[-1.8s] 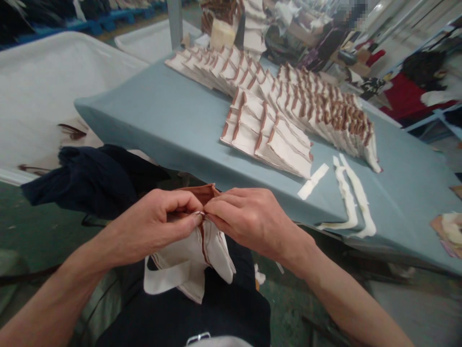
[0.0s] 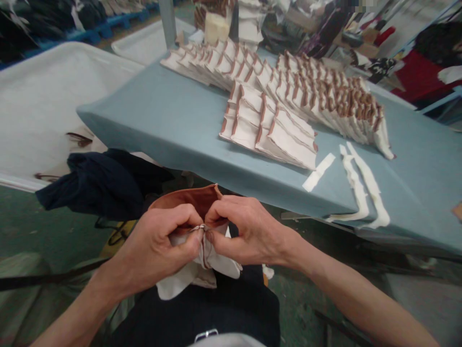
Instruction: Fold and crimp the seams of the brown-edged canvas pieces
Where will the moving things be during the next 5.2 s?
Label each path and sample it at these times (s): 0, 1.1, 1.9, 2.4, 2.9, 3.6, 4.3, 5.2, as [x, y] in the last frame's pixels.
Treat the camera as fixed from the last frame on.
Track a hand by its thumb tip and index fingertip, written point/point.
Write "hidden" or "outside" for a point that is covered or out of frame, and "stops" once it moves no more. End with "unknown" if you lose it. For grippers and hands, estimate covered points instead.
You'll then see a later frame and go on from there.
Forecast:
white canvas bag with brown lining: [199, 251] [205, 240] [197, 242] [195, 245] [200, 233] [220, 249] [225, 237] [208, 246]
left hand: [196, 230]/[194, 242] [188, 222]/[200, 229] [190, 217]/[187, 230] [208, 233]/[190, 225] [214, 218]/[187, 235] [211, 235]/[177, 263] [193, 194]/[199, 202] [218, 208]/[215, 221]
right hand: [215, 231]/[214, 236] [212, 234]/[215, 233] [211, 225]/[209, 231] [199, 238]/[205, 242] [211, 223]/[215, 231] [218, 234]/[236, 220] [231, 228]/[253, 222] [212, 220]/[233, 214]

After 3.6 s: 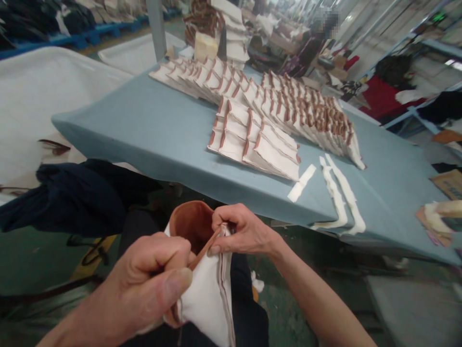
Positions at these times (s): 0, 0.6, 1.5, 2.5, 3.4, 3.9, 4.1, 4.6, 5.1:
white canvas bag with brown lining: [204, 275] [209, 263] [192, 274] [187, 272] [207, 272] [218, 265] [221, 264] [220, 273] [200, 274]
left hand: [193, 265]/[157, 296] [177, 216]/[185, 222] [203, 231]/[200, 244] [176, 233]/[177, 246] [185, 228]/[187, 239] unknown
right hand: [203, 258]/[223, 238] [213, 257]/[238, 244] [196, 246]/[219, 234] [185, 238]/[196, 236] [200, 231]/[215, 233] [202, 226]/[219, 228] [208, 208]/[221, 226] [207, 214]/[218, 231] [203, 236]/[220, 247]

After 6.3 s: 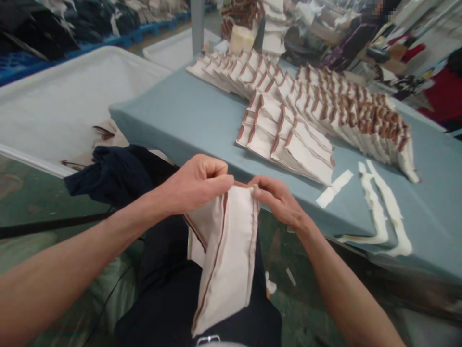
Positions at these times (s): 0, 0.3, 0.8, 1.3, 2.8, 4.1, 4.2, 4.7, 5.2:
white canvas bag with brown lining: [224, 249] [216, 221] [235, 251] [248, 253] [237, 252] [225, 251] [226, 246] [224, 248] [223, 242]
left hand: [234, 185]/[212, 190] [275, 225]/[264, 234] [224, 198]/[199, 205] [248, 216]/[243, 224] [240, 191]/[220, 214] [234, 211]/[236, 219] [231, 211]/[233, 220] [246, 229]/[230, 220] [235, 215]/[226, 224]
right hand: [249, 190]/[247, 194] [249, 199]/[246, 199] [260, 205]/[268, 212] [253, 227]/[267, 223] [232, 216]/[246, 213] [234, 210]/[246, 214] [237, 212]/[245, 217] [233, 221]/[235, 227] [237, 214]/[240, 219]

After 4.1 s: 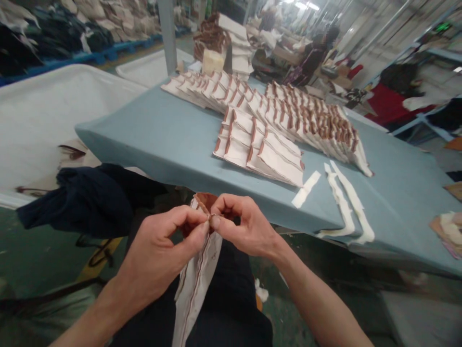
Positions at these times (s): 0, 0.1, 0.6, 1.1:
left hand: [207, 225]/[210, 233] [204, 226]/[208, 234] [220, 241]/[206, 234] [209, 228]/[202, 239]
right hand: [206, 224]/[219, 226] [210, 225]/[218, 229] [207, 235]/[209, 240] [212, 227]/[215, 232]

